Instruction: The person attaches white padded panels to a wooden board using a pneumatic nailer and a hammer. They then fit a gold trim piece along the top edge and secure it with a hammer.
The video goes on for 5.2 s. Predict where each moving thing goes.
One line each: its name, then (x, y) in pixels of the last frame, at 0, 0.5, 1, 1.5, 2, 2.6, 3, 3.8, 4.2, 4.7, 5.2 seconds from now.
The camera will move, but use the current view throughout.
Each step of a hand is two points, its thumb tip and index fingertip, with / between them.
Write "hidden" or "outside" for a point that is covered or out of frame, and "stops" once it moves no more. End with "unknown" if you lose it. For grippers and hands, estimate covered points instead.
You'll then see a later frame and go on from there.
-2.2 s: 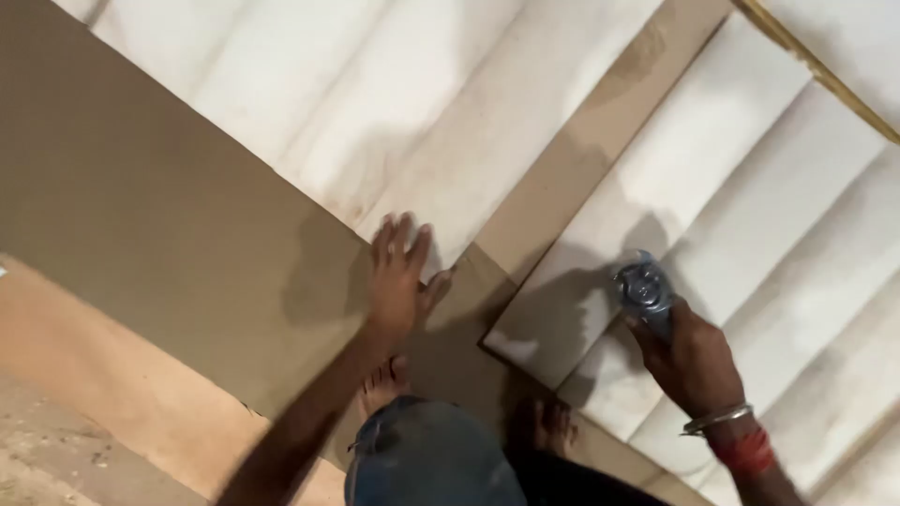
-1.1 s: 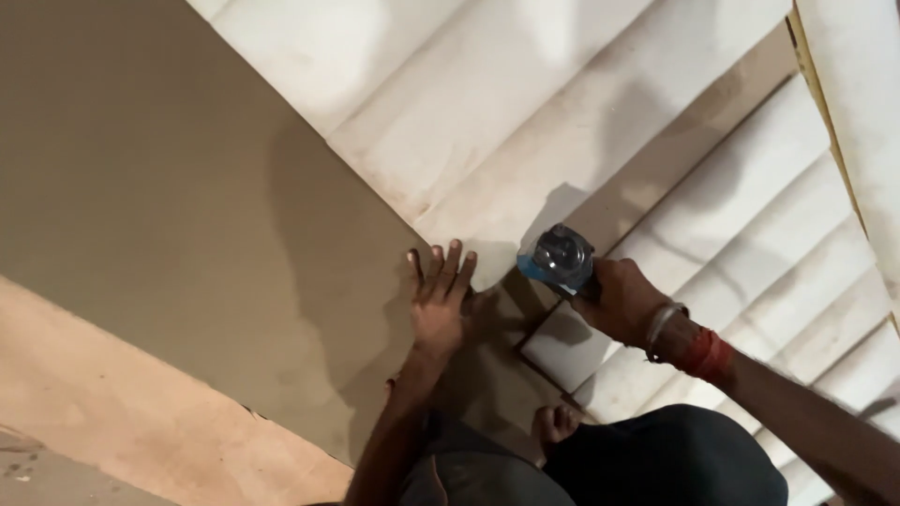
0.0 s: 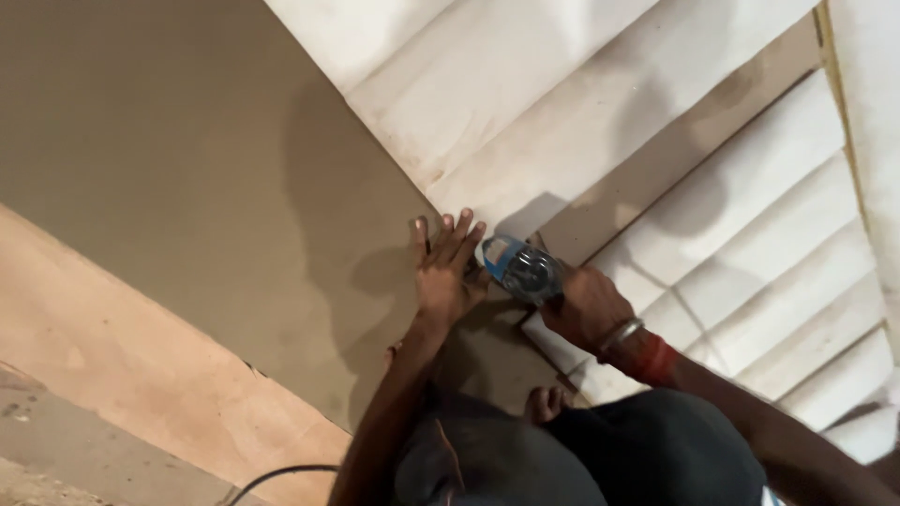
blue pneumatic nailer: (526, 273) (484, 195) (711, 353) (694, 387) stops
white padded panel: (696, 221) (696, 221) (696, 221) (671, 236) (676, 230) (643, 173) (653, 173) (632, 170) (684, 162) (694, 154) (674, 157)
left hand: (484, 268)/(480, 227) (491, 252)/(417, 192) (486, 256)/(415, 191) (541, 330)/(524, 277) (553, 326)/(536, 296) (532, 281)/(509, 245) (514, 304)/(508, 239) (475, 276)/(488, 219) (486, 286)/(499, 235) (466, 280)/(483, 229) (731, 153)/(770, 114)
right hand: (545, 301)/(552, 286) (502, 250)/(520, 238) (718, 387)/(730, 367) (668, 390)/(694, 382) (623, 317)/(636, 299) (611, 227)/(642, 217) (605, 222)/(641, 212) (673, 210)/(686, 192) (763, 52)/(784, 32) (795, 28)/(809, 17) (796, 36)/(804, 27)

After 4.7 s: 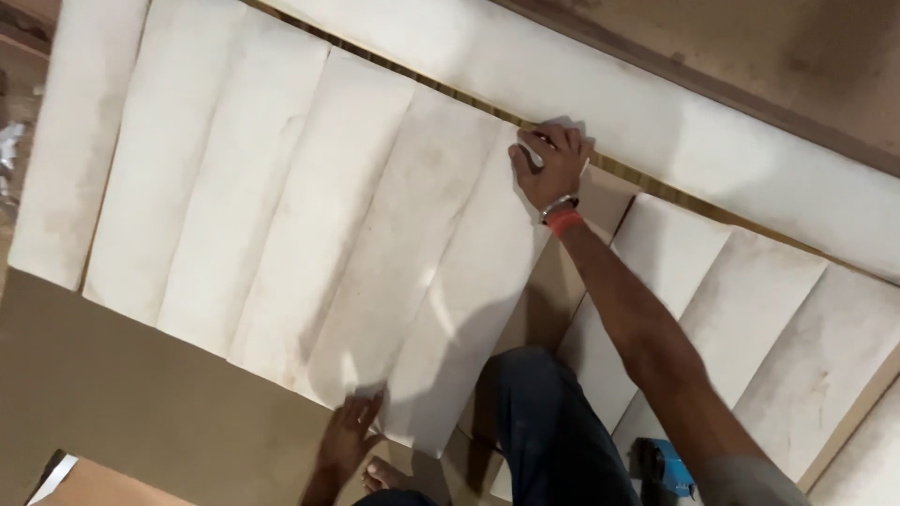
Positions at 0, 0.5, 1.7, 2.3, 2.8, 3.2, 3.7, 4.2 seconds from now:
blue pneumatic nailer: (664, 471) (664, 471) (685, 471) (713, 264) (604, 154) (577, 135) (765, 399) (682, 447)
white padded panel: (475, 288) (482, 285) (474, 286) (464, 291) (457, 297) (457, 298) (477, 281) (450, 360)
left hand: (383, 435)/(382, 390) (539, 253)/(538, 218) (538, 245)/(531, 212) (538, 244)/(532, 213) (543, 251)/(529, 216) (540, 244)/(529, 209) (542, 234)/(525, 205) (446, 428)/(413, 415)
right hand: (513, 151)/(520, 136) (523, 151)/(527, 140) (646, 448)/(667, 445) (693, 280)/(710, 294) (603, 175)/(612, 168) (574, 147)/(584, 137) (743, 441)/(756, 402) (681, 481)/(664, 427)

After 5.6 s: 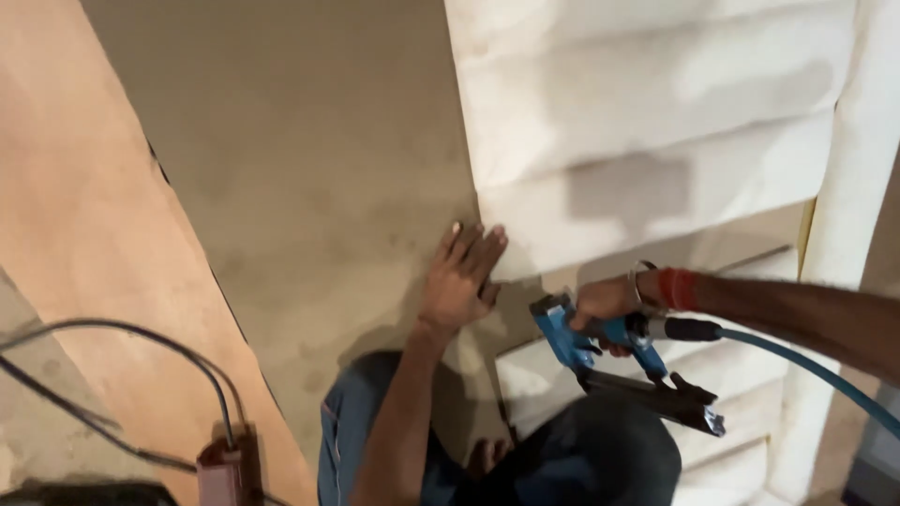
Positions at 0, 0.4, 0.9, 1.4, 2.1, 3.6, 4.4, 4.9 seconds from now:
blue pneumatic nailer: (612, 351) (608, 330) (600, 315) (555, 272) (572, 235) (600, 449) stops
white padded panel: (654, 344) (654, 344) (654, 344) (654, 344) (654, 344) (619, 287) (619, 267) (688, 274)
left hand: (494, 284)/(503, 238) (491, 286)/(503, 240) (504, 280)/(502, 220) (507, 287)/(500, 222) (504, 277)/(471, 199) (499, 319)/(467, 293) (474, 282)/(435, 266) unknown
right hand: (572, 325)/(592, 342) (571, 298)/(588, 317) (615, 364)/(612, 350) (570, 317)/(569, 295) (566, 290)/(588, 267) (747, 275)/(774, 283) (781, 236)/(803, 236) (791, 240)/(811, 236)

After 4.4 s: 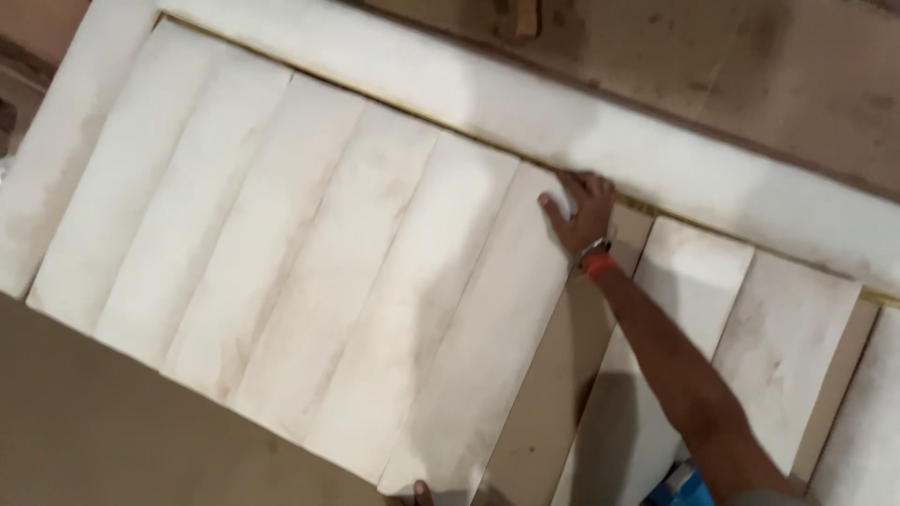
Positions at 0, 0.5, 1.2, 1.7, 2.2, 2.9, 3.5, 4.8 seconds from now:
blue pneumatic nailer: (683, 488) (683, 488) (683, 488) (683, 488) (683, 488) (683, 488) (683, 488) (702, 335)
white padded panel: (492, 337) (503, 295) (493, 321) (489, 325) (489, 324) (491, 310) (491, 317) (483, 332)
right hand: (543, 197)/(559, 175) (549, 192)/(561, 169) (548, 192)/(559, 170) (548, 186)/(560, 171) (552, 185)/(562, 172) (552, 184)/(549, 175) (669, 207)/(674, 175) (695, 347)/(721, 362)

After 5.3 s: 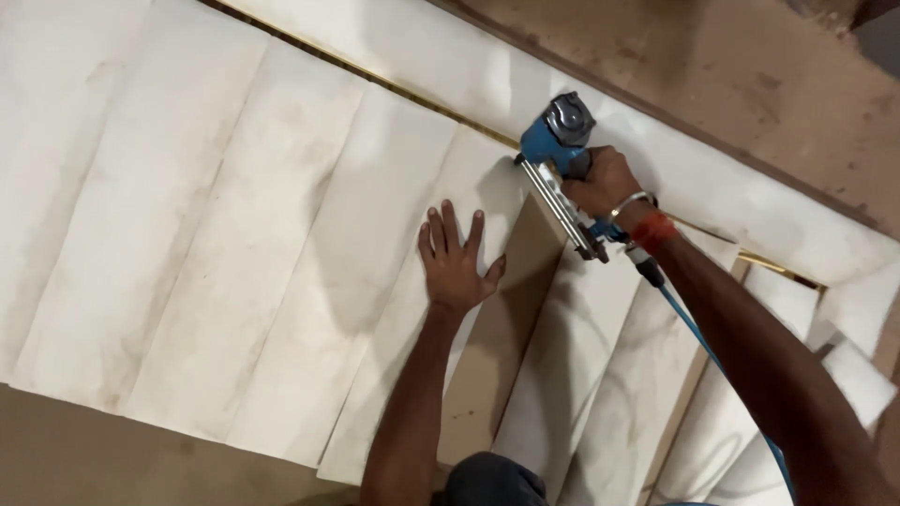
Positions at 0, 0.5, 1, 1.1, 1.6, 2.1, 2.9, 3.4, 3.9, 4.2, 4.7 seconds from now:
blue pneumatic nailer: (567, 171) (539, 170) (645, 482) (614, 502) (523, 488) (501, 447) (500, 451) (478, 466) (415, 482) (421, 475) (462, 478)
white padded panel: (429, 309) (419, 316) (435, 302) (430, 316) (425, 329) (408, 335) (414, 331) (424, 334) (413, 324) (427, 330) (427, 330)
left hand: (501, 267)/(478, 220) (506, 261)/(483, 213) (430, 420)/(385, 395) (418, 462)/(367, 438) (411, 487)/(362, 463) (396, 490)/(351, 464) (405, 490)/(361, 460) (407, 490)/(359, 462) (404, 484)/(355, 457) (407, 492)/(336, 475) (397, 486)/(299, 486)
right hand: (567, 193)/(572, 192) (542, 194)/(551, 183) (639, 497)/(653, 480) outside/(624, 489) (492, 485)/(518, 475) (461, 443)/(490, 443) (481, 462)/(506, 457) (495, 502)/(507, 489) outside/(431, 500) (428, 500)/(431, 484) outside/(464, 469)

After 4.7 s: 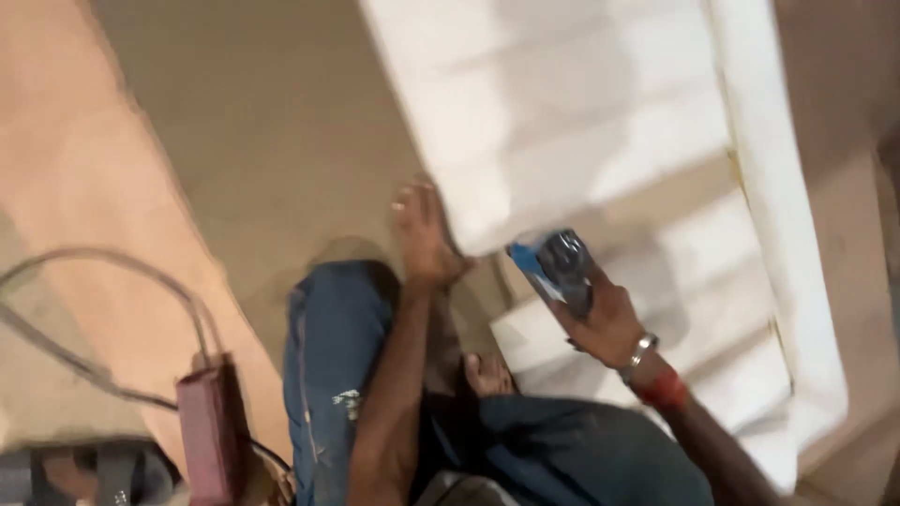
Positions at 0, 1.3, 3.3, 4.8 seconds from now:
blue pneumatic nailer: (558, 277) (653, 442) stops
white padded panel: (633, 278) (626, 283) (619, 246) (622, 246)
left hand: (474, 258)/(423, 183) (522, 314)/(506, 292) (499, 295)/(476, 298) (668, 262)/(696, 236)
right hand: (554, 301)/(576, 266) (775, 490)/(787, 483) (778, 213)/(785, 204) (735, 184)/(756, 166)

